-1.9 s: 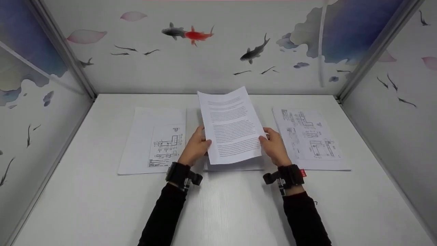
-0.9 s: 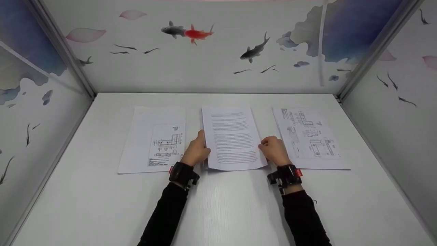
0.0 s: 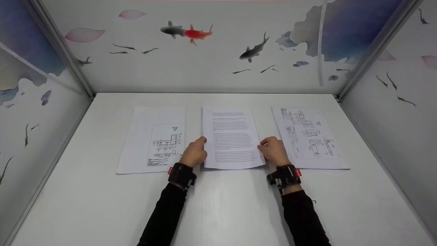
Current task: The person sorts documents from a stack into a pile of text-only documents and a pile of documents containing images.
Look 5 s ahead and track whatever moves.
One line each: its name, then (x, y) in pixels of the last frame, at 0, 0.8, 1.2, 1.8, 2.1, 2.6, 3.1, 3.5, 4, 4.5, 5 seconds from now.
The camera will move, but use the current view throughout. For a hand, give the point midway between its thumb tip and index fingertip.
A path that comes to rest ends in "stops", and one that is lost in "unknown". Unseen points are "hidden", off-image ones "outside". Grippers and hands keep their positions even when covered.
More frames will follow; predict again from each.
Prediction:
technical drawing sheet: (308, 137) (308, 137) (308, 137) (308, 137) (308, 137) (309, 136) (314, 134) (312, 135) (314, 134) (316, 132) (310, 135)
left hand: (208, 147) (208, 149) (209, 151) (214, 144) stops
right hand: (263, 146) (262, 148) (262, 149) (279, 140) (292, 144) (292, 149) (303, 135) (288, 149) (296, 143) (308, 137) (289, 142)

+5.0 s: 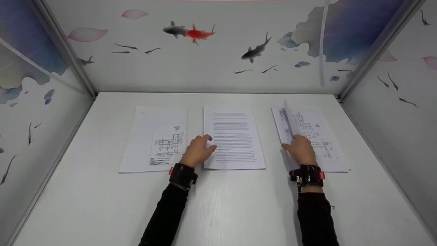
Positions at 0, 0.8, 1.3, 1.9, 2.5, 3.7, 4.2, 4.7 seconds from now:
technical drawing sheet: (311, 135) (309, 136) (290, 125) (237, 123) (225, 116) (208, 123) (199, 121) (174, 122)
left hand: (218, 143) (219, 140) (228, 140) (225, 124) (213, 124) (188, 120) (177, 130) (151, 132)
right hand: (290, 143) (300, 134) (282, 130) (237, 135) (220, 140) (238, 130) (227, 131) (201, 132)

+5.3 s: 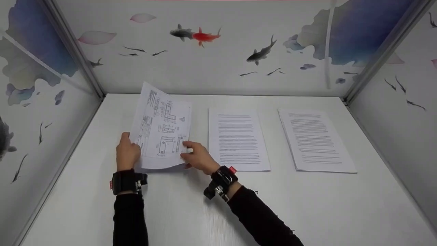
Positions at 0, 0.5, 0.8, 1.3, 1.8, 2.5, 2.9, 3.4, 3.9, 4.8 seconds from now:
technical drawing sheet: (163, 129) (163, 135) (163, 138) stops
left hand: (135, 139) (137, 142) (136, 145) (138, 147) (150, 137) (197, 135) (212, 140) stops
right hand: (185, 148) (186, 156) (185, 163) (186, 166) (205, 150) (290, 137) (298, 147) (301, 143) (312, 140) (308, 139)

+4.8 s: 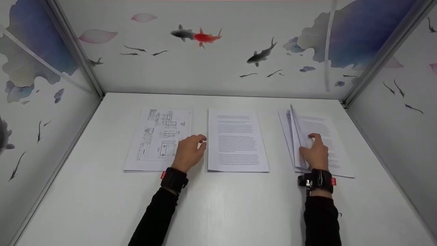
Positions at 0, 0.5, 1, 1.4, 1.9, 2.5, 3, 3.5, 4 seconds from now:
bundle of printed text pages: (321, 139) (321, 140) (320, 141) (317, 136) (294, 123) (242, 119) (224, 118) (228, 123) (232, 122)
left hand: (210, 142) (211, 143) (212, 143) (221, 145) (230, 139) (231, 129) (219, 129) (212, 124) (212, 127)
right hand: (307, 141) (308, 141) (311, 141) (305, 139) (289, 133) (245, 139) (222, 147) unknown

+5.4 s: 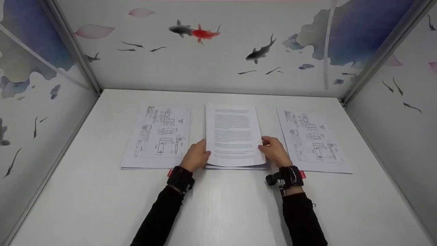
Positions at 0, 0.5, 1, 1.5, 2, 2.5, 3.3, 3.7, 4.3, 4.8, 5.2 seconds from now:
technical drawing sheet: (312, 139) (312, 139) (312, 139) (312, 139) (312, 139) (318, 137) (315, 135) (301, 119) (245, 110) (218, 113) (212, 112)
left hand: (214, 149) (210, 155) (210, 156) (211, 145) (215, 140) (218, 141) (222, 149) (224, 145) (224, 131) (215, 131) (202, 130)
right hand: (262, 142) (263, 146) (264, 151) unknown

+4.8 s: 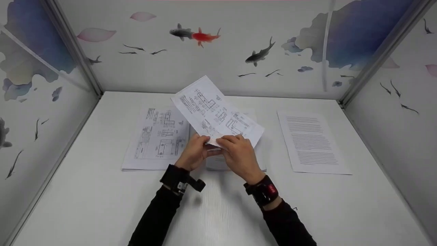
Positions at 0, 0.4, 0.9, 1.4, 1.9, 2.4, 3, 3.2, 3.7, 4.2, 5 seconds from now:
technical drawing sheet: (218, 115) (212, 113) (214, 123) (202, 120) (173, 123) (160, 132) (160, 137) stops
left hand: (215, 132) (203, 131) (195, 126) (183, 127) (145, 130) (134, 139) (137, 146) (137, 149) (137, 152) (137, 145) (178, 132)
right hand: (223, 145) (233, 133) (244, 136) (230, 131) (196, 138) (183, 149) (186, 157) (187, 159) (188, 162) (194, 156) (264, 131)

